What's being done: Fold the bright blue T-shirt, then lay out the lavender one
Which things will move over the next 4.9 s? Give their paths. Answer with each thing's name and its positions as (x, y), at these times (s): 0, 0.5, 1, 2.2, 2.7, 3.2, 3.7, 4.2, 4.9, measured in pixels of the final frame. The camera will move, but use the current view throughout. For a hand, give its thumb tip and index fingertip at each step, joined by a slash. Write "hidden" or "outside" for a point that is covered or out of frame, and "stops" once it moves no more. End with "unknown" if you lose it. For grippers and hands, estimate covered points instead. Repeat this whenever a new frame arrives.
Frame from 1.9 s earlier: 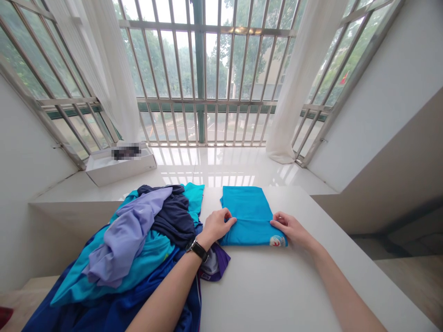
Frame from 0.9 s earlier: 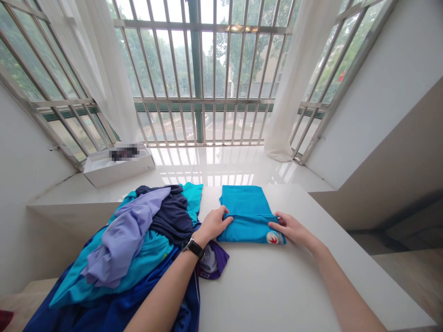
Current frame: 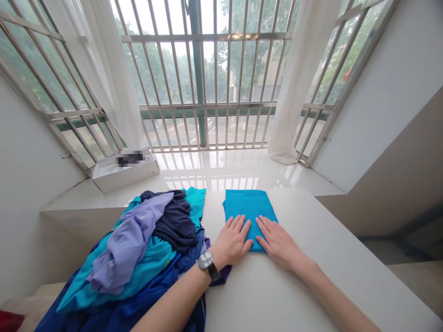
bright blue T-shirt: (251, 217) (250, 219) (261, 222) (255, 248) (252, 242) (255, 242) (253, 231) (246, 216) (248, 222)
left hand: (253, 242)/(252, 223) (236, 218)/(235, 208) (240, 234)/(247, 237) (229, 221)/(233, 220) (223, 222)/(226, 222) (242, 244)/(240, 232) (240, 256)/(242, 248) (236, 224)/(237, 220) (230, 216)/(223, 228)
right hand: (255, 238)/(253, 221) (268, 232)/(266, 232) (266, 245)/(270, 253) (257, 222)/(257, 219) (261, 218)/(256, 217) (264, 218)/(260, 219) (263, 218)/(260, 220) (260, 243)/(253, 233) (262, 221)/(265, 231)

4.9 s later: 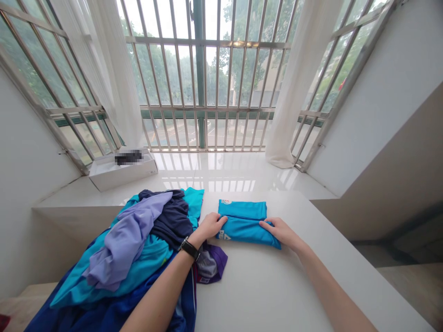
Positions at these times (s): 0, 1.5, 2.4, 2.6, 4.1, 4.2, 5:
left hand: (227, 216)/(220, 227) (225, 226)/(225, 221) (222, 221)/(220, 220) (222, 219)/(220, 219) (236, 219)/(235, 210) (244, 228)/(241, 213) (237, 222)/(235, 219)
right hand: (259, 221)/(262, 231) (259, 225)/(262, 227) (259, 221)/(263, 225) (259, 220)/(262, 225) (258, 220)/(266, 225) (259, 220)/(265, 225) (244, 224)/(244, 211)

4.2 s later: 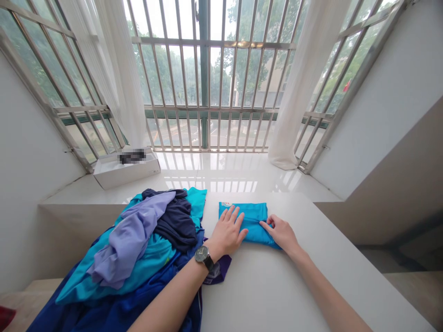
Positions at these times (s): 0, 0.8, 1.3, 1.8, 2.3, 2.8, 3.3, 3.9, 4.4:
bright blue T-shirt: (249, 223) (244, 223) (249, 226) (253, 231) (253, 232) (256, 232) (256, 233) (257, 225) (257, 223)
left hand: (246, 230)/(244, 214) (240, 223)/(238, 220) (252, 226)/(251, 215) (251, 227)/(248, 211) (249, 227)/(242, 210) (258, 235)/(258, 220) (254, 243)/(261, 229) (253, 244)/(252, 238) (260, 246)/(259, 243)
right hand: (261, 221)/(268, 227) (246, 225)/(247, 213) (252, 220)/(249, 211) (254, 225)/(256, 213) (257, 225)/(260, 213) (258, 225)/(261, 214) (263, 225)/(265, 227) (273, 238)/(269, 236) (272, 238)/(266, 237)

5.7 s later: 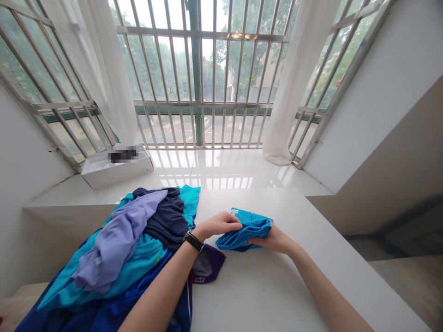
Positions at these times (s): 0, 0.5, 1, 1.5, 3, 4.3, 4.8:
bright blue T-shirt: (245, 231) (260, 222) (257, 237) (256, 235) (253, 234) (273, 219) (294, 206)
left hand: (245, 226)/(237, 235) (247, 246)/(255, 220) (245, 227)/(242, 217) (239, 203)/(230, 200) (248, 219)/(248, 205) (242, 215)/(246, 212) (241, 216)/(245, 212)
right hand: (250, 240)/(242, 225) (263, 216)/(257, 209) (263, 211)/(261, 209) (268, 207)/(268, 203) (255, 215)/(261, 206) (254, 228)/(279, 215) (277, 208)/(299, 204)

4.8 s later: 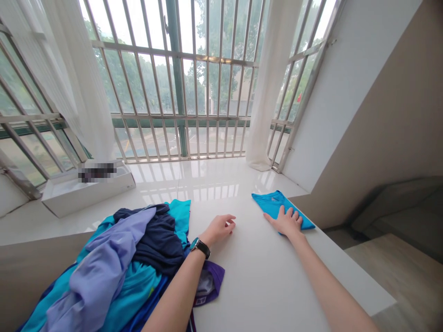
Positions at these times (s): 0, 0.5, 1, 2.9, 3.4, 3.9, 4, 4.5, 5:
lavender T-shirt: (105, 267) (105, 267) (105, 267) (240, 239) (220, 235) (224, 234) (224, 234) (217, 232) (226, 238)
left hand: (234, 225)/(238, 220) (234, 225)/(237, 220) (237, 224)/(239, 214) (223, 211)/(229, 214) (203, 213)/(204, 213) unknown
right hand: (265, 213)/(283, 206) (273, 214)/(293, 209) (272, 210)/(287, 203) unknown

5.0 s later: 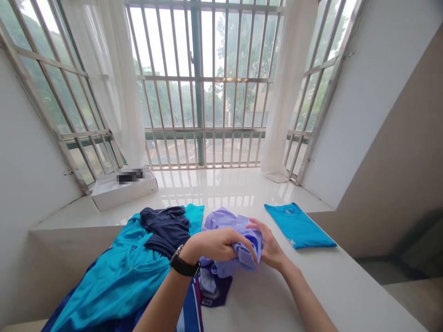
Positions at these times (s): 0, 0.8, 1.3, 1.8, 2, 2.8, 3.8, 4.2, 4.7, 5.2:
lavender T-shirt: (234, 238) (282, 263) (321, 298) outside (251, 298) (238, 277) (246, 291) (241, 302) (244, 305) (240, 281)
left hand: (235, 251)/(262, 266) (175, 215)/(179, 217) (58, 147)/(51, 113) (124, 299)/(115, 302) (171, 216)/(167, 228) (174, 322)/outside outside/(198, 306) (175, 291)/(179, 269) outside/(172, 322) (226, 238)/(225, 228)
right hand: (247, 246)/(246, 222) (321, 224)/(334, 223) unknown

